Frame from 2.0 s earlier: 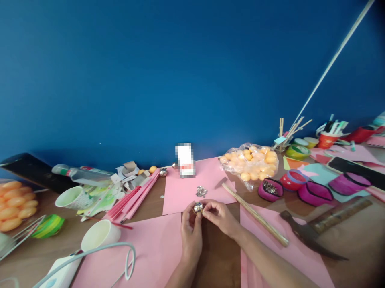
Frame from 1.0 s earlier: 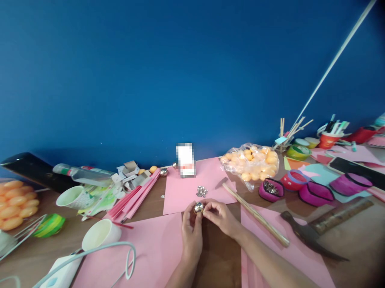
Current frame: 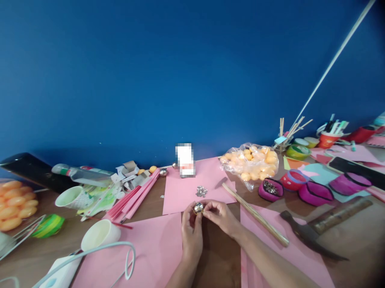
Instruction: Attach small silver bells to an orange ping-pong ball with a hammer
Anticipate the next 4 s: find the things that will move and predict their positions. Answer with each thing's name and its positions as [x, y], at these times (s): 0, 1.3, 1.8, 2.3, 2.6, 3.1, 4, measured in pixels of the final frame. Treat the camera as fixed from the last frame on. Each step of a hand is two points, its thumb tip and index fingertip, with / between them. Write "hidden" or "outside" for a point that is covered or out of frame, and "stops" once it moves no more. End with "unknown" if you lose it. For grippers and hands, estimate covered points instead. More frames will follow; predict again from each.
left hand: [199, 213]/[195, 203] [200, 213]/[196, 203] [200, 214]/[196, 203] [199, 212]/[195, 201] [197, 210]/[196, 204] [199, 211]/[197, 196] [203, 212]/[200, 197]
right hand: [205, 212]/[205, 214] [205, 212]/[206, 211] [205, 211]/[206, 211] [206, 207]/[203, 202] [205, 211]/[201, 205] [205, 210]/[201, 200] [206, 210]/[202, 201]

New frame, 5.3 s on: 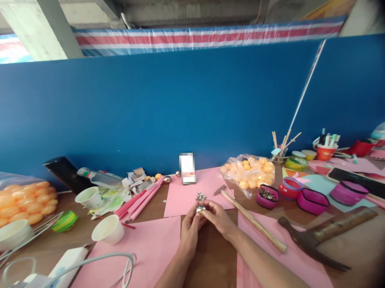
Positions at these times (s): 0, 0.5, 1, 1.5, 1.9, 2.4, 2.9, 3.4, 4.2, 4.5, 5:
left hand: [199, 212]/[199, 201] [197, 211]/[199, 204] [196, 211]/[196, 201] [197, 211]/[198, 201] [197, 211]/[197, 200] [198, 212]/[197, 200] [196, 211]/[197, 200] [190, 208]/[194, 206] stops
right hand: [203, 210]/[200, 203] [201, 213]/[197, 206] [203, 210]/[199, 202] [205, 210]/[200, 203] [204, 211]/[200, 203] [203, 211]/[199, 203] [202, 210]/[198, 204] [212, 206]/[206, 197] [213, 206]/[209, 209] [213, 205]/[208, 206] [213, 207]/[210, 210]

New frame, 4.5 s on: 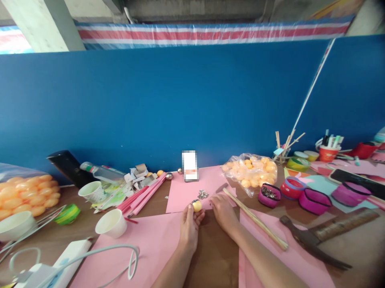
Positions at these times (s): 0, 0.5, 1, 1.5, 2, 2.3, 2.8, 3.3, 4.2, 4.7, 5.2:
left hand: [192, 205]/[196, 204] [193, 205]/[197, 204] [195, 206]/[199, 203] [196, 207]/[198, 200] [197, 206]/[198, 198] [197, 206]/[198, 199] [202, 209]/[197, 198] stops
right hand: [214, 203]/[209, 203] [215, 204]/[212, 207] [213, 205]/[210, 206] [212, 206]/[208, 206] [210, 205]/[207, 203] [211, 204]/[207, 202] [212, 203]/[208, 201] [208, 205]/[207, 206] [209, 207]/[206, 207] [208, 209]/[206, 209] [208, 206]/[207, 207]

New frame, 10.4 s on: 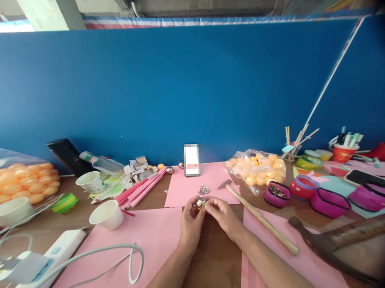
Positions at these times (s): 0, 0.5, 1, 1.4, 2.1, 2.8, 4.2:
right hand: [207, 204]/[206, 209] [207, 204]/[206, 210] [208, 204]/[206, 209] [208, 204]/[206, 209] [208, 205]/[206, 210] [207, 204]/[206, 208] [208, 203]/[205, 197]

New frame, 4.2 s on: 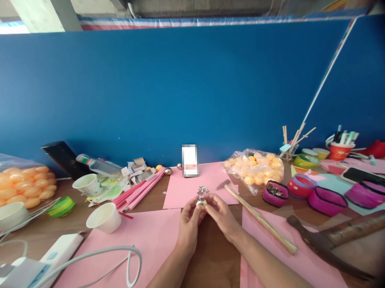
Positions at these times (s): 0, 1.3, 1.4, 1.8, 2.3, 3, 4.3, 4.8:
small hammer with pale wooden handle: [257, 215] [257, 215] [257, 215] [257, 215] [257, 215] [257, 215] [257, 215] [248, 208]
right hand: [206, 204]/[203, 198] [207, 206]/[206, 199] [207, 205]/[206, 200] [205, 207]/[204, 200] [204, 209]/[203, 201] [206, 206]/[203, 197] [190, 238]/[181, 217] [244, 208]/[235, 198]

